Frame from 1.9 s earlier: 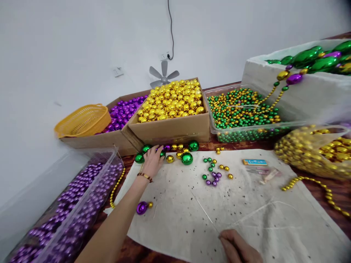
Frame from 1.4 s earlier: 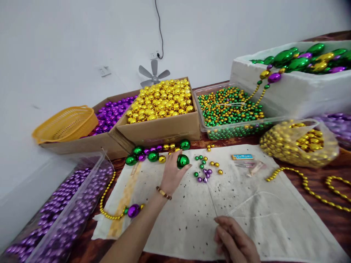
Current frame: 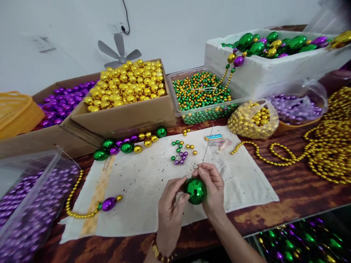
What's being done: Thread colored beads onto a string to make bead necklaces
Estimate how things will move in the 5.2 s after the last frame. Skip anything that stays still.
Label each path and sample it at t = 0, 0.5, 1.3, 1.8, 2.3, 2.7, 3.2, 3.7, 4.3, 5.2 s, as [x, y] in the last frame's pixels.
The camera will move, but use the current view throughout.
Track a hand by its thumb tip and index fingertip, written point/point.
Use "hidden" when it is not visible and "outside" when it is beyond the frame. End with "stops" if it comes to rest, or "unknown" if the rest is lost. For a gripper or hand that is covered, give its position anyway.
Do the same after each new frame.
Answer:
large round green bead: [195, 191] [189, 189] [140, 167] [139, 169] [159, 188] [169, 182] [199, 177] [204, 175] [203, 176] [188, 188]
long needle with white string: [208, 145] [211, 152] [186, 180] [171, 197] [175, 203] [176, 195] [203, 189] [207, 188] [206, 189] [179, 176]
small purple bead: [182, 154] [182, 154] [182, 154] [182, 154] [182, 154] [182, 154] [182, 154] hidden hidden [164, 159]
left hand: [186, 194]/[188, 180] [191, 199]/[183, 178] [132, 171]/[134, 158] [131, 173]/[134, 160] [162, 198]/[151, 178] [174, 188]/[163, 171] [172, 160]/[177, 156] [190, 147]/[192, 147] [181, 155]/[184, 153] [162, 159]/[169, 155]

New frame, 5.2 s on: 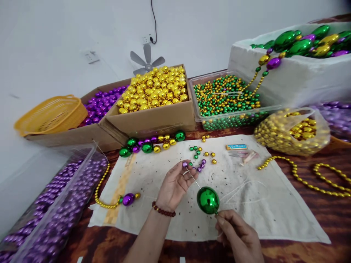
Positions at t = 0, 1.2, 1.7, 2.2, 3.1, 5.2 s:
large round green bead: [208, 200] [198, 213] [222, 230] outside stops
long needle with white string: [197, 184] [206, 180] [231, 162] [261, 140] [239, 64] hidden
medium purple bead: [136, 149] [136, 149] hidden hidden [203, 185] [189, 170]
small purple bead: [185, 165] [201, 221] [229, 235] outside outside hidden
left hand: [182, 164]/[188, 161] [177, 168]/[185, 166] [136, 152]/[137, 150] unknown
right hand: [220, 216]/[219, 226] [216, 202]/[208, 196] unknown

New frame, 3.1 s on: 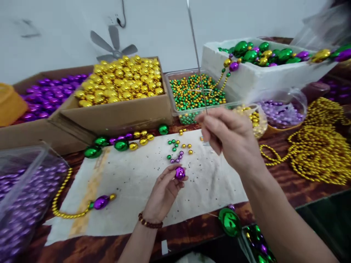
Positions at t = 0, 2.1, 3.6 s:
long needle with white string: [197, 62] hidden [184, 159]
medium purple bead: [180, 173] [162, 160] [187, 170]
left hand: [176, 171]/[180, 164] [162, 163]/[159, 151] [190, 150]/[192, 152]

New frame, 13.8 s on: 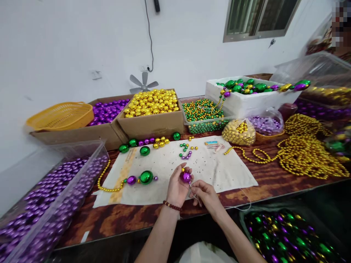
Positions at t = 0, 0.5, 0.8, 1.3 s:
long needle with white string: [190, 185] [191, 186] [190, 188] [184, 167]

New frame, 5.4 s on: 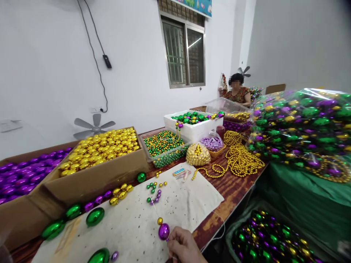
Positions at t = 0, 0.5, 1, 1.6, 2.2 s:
long needle with white string: [156, 212] [161, 215] [160, 204] [152, 209] [154, 207]
medium purple bead: [164, 232] [166, 232] [166, 220] [157, 223] [158, 220]
small gold bead: [160, 221] [163, 222] [163, 210] [154, 214] [155, 212]
right hand: [170, 243]/[171, 245] [171, 240]/[172, 245] [170, 228]/[173, 236] [163, 230]/[167, 240] [162, 228]/[166, 237]

